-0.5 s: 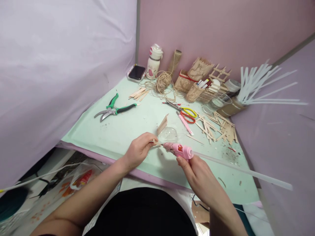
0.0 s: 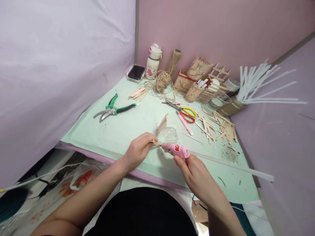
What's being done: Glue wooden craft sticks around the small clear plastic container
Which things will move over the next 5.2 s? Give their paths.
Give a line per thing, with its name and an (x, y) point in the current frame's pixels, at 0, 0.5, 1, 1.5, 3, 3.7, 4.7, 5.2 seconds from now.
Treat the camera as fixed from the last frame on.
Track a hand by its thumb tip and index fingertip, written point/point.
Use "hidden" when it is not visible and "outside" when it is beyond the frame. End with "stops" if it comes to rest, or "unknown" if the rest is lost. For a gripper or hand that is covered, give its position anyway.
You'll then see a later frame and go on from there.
small bunch of wooden craft sticks: (155, 143) (155, 144) (157, 145) (159, 148) (154, 141) stops
left hand: (153, 142)/(158, 144) (154, 142)/(158, 143) (155, 144)/(160, 145) (157, 148)/(163, 148) (151, 138)/(155, 140) stops

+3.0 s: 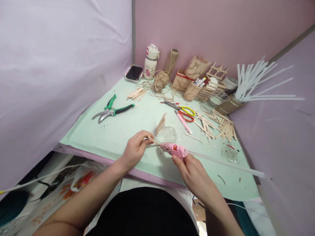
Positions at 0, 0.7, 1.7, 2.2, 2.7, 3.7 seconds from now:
right hand: (174, 153)/(168, 154) (171, 154)/(165, 147) (172, 153)/(166, 148) (172, 154)/(165, 145) (172, 154)/(167, 147) (173, 153)/(168, 152)

